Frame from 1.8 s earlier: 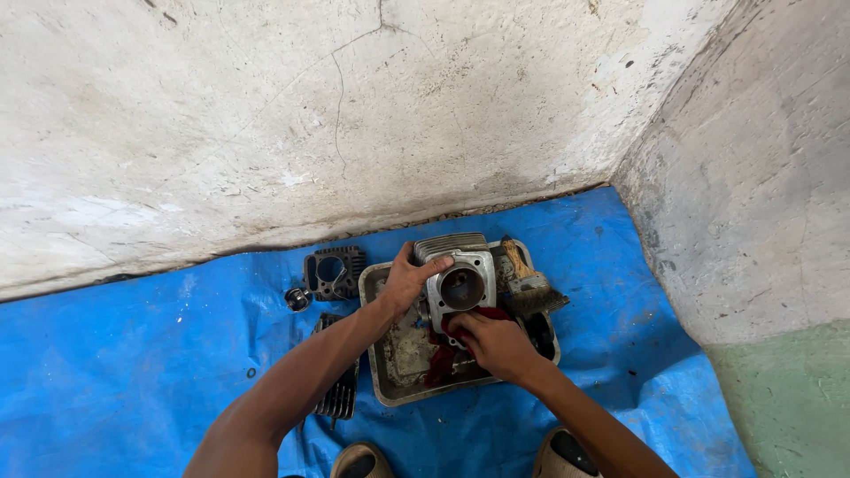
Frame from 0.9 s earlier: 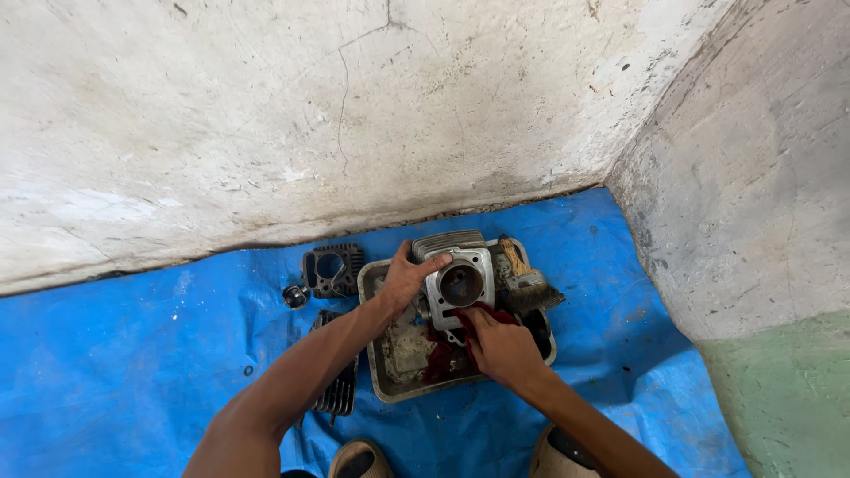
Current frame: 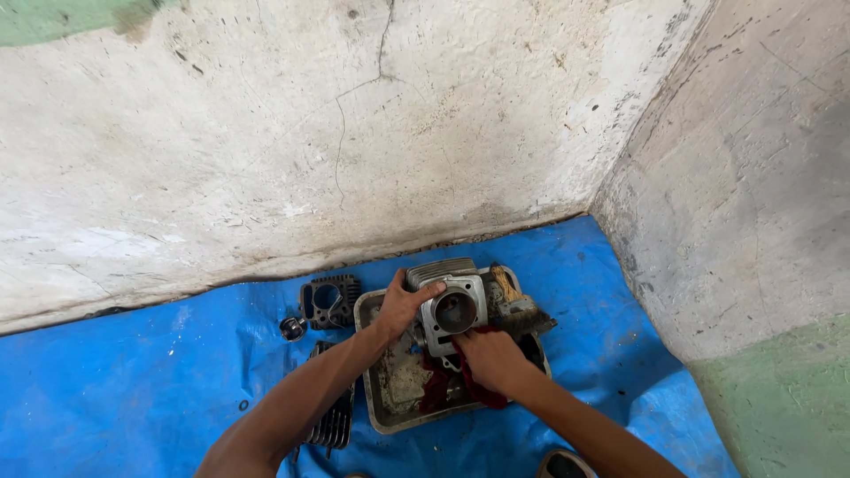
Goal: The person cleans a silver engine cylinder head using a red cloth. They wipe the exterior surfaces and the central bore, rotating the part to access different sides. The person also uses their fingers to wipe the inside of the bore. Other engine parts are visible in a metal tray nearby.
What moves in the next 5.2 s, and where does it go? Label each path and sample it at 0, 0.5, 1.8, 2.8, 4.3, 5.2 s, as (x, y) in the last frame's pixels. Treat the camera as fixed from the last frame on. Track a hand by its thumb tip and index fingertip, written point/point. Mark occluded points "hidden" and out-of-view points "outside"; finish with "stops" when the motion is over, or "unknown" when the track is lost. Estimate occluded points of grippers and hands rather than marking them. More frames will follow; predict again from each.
red cloth: (481, 376) (481, 368) (465, 363) (492, 353) (455, 362) (473, 353)
right hand: (470, 357)/(457, 336) (469, 357)/(459, 335) (479, 356)/(457, 328) (506, 353)/(522, 334) (472, 353)/(458, 332) (486, 366)/(478, 343)

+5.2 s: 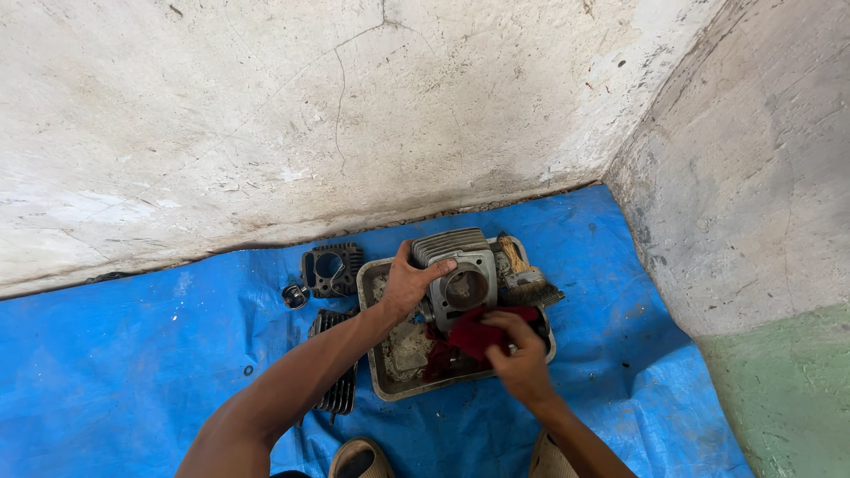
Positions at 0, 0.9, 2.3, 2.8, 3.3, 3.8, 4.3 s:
red cloth: (481, 332) (456, 340) (498, 319) (502, 308) (496, 271) (493, 259) (520, 250)
left hand: (452, 265)/(416, 240) (445, 260)/(402, 247) (435, 256)/(394, 251) (436, 263)/(396, 251) (444, 273)/(404, 249) (452, 282)/(417, 253) (442, 275)/(402, 249)
right hand: (493, 345)/(487, 321) (463, 353)/(448, 344) (491, 309)/(506, 283) (493, 308)/(505, 284) (495, 285)/(495, 261) (507, 268)/(490, 246) (524, 259)/(525, 237)

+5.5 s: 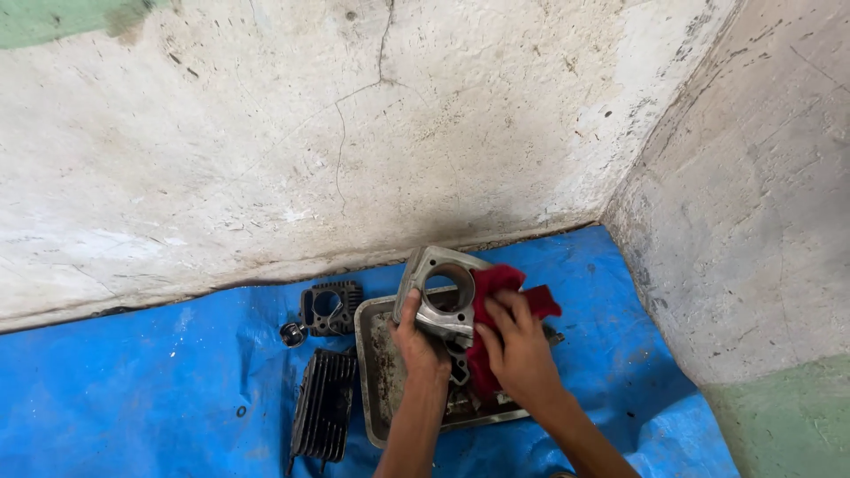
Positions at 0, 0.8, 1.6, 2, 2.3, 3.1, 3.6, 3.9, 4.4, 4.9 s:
silver finned engine cylinder: (442, 295) (447, 289) (438, 292) (453, 292) (465, 292) (462, 292) (481, 295) (463, 292) (459, 292) (469, 295)
red cloth: (499, 305) (498, 309) (527, 301) (500, 314) hidden hidden (516, 340) (482, 351) (485, 356) (489, 361)
left hand: (413, 293)/(402, 293) (457, 307)/(408, 287) (424, 296)/(393, 285) (461, 308)/(416, 288) (477, 316)/(431, 289) (467, 321)/(428, 292) (442, 291)/(450, 288) (418, 301)/(444, 285) (410, 302)/(437, 286) (420, 300)/(446, 284)
right hand: (487, 329)/(492, 306) (494, 341)/(490, 337) (524, 325)/(542, 285) (490, 358)/(485, 339) (474, 351)/(472, 332) (466, 339)/(465, 327) (476, 362)/(476, 353) (478, 361)/(471, 330) (463, 363)/(454, 329) (507, 344)/(495, 330)

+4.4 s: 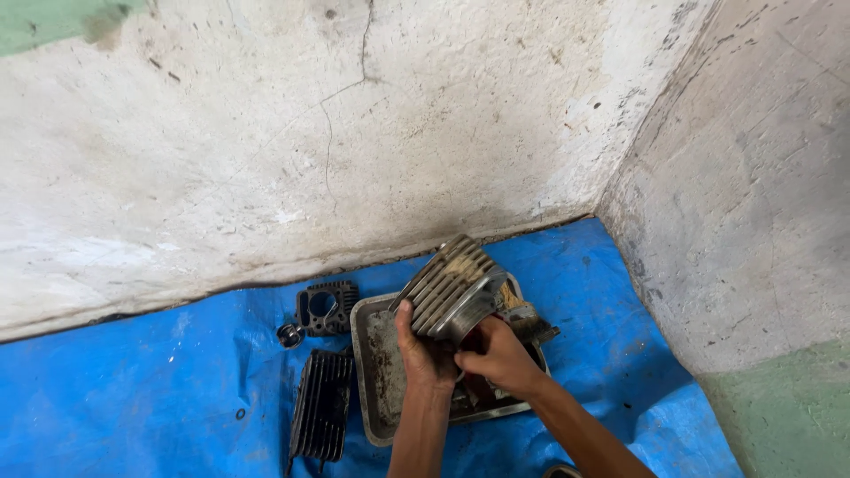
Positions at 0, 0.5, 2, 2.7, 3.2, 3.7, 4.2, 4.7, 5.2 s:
silver finned engine cylinder: (453, 291) (462, 293) (433, 283) (440, 289) (477, 297) (459, 292) (468, 295) (483, 338) (452, 318)
red cloth: (481, 354) (484, 359) (501, 342) (467, 341) (498, 373) (516, 323) (484, 359) (530, 406) (529, 328)
left hand: (403, 302)/(431, 285) (413, 300)/(440, 283) (378, 298)/(412, 277) (403, 307)/(398, 294) (432, 318)/(453, 293) (414, 307)/(438, 291) (450, 335)/(408, 294) (434, 296)/(464, 297) (398, 300)/(418, 284)
right hand: (458, 361)/(449, 328) (503, 342)/(490, 327) (541, 348)/(523, 326) (455, 357)/(442, 329) (529, 334)/(511, 328) (495, 366)/(479, 331) (510, 314)/(485, 313) (531, 326)/(506, 322) (542, 307)/(526, 304)

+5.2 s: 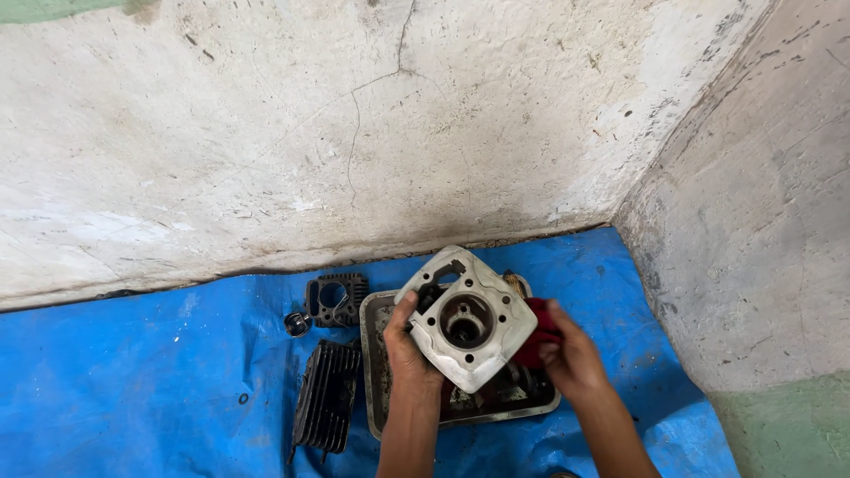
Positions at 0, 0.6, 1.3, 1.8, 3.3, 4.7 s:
silver finned engine cylinder: (465, 317) (451, 316) (443, 312) (456, 323) (446, 311) (445, 312)
red cloth: (538, 333) (491, 323) (543, 316) (491, 309) (474, 320) (469, 346)
left hand: (412, 295)/(432, 280) (449, 305)/(417, 277) (395, 296)/(411, 280) (437, 299)/(414, 281) (428, 307)/(399, 275) (415, 306)/(395, 282)
right hand: (553, 312)/(537, 308) (490, 373)/(485, 359) (578, 325)/(576, 302) (499, 361)/(473, 345) (470, 359)/(452, 339) (465, 380)/(454, 344)

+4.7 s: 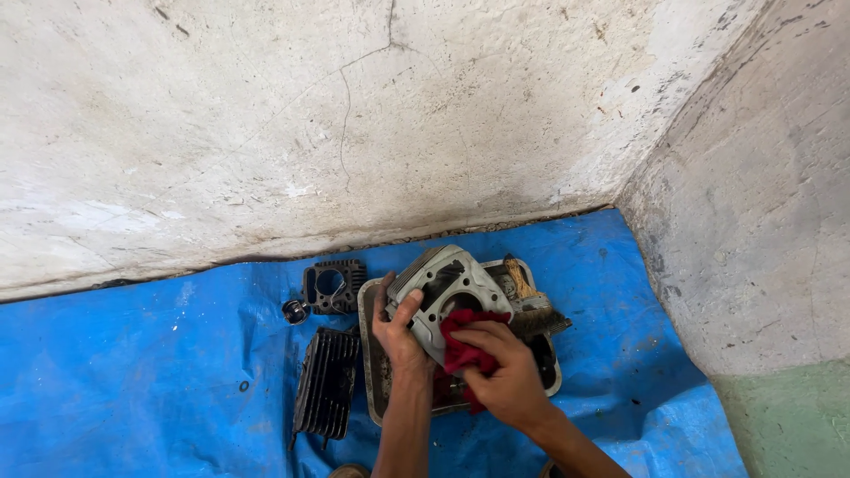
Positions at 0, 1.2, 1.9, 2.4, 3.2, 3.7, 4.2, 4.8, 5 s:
silver finned engine cylinder: (446, 300) (413, 291) (424, 290) (429, 292) (453, 305) (458, 306) (462, 305) stops
red cloth: (469, 340) (479, 379) (496, 269) (479, 274) stops
small brown sandpaper piece: hidden hidden hidden (490, 362) (494, 344) hidden hidden hidden hidden
left hand: (415, 295)/(395, 270) (382, 287)/(352, 267) (379, 285)/(368, 265) (388, 285)/(379, 267) (438, 304)/(421, 265) (445, 303)/(430, 267) (451, 302)/(437, 266) (454, 303)/(440, 266) (458, 303)/(441, 265)
right hand: (468, 369)/(456, 333) (490, 410)/(474, 401) (462, 326)/(458, 291) (501, 374)/(508, 355) (497, 353)/(496, 336) (475, 360)/(457, 330) (467, 361)/(462, 342) (464, 361)/(460, 340) (476, 369)/(461, 332)

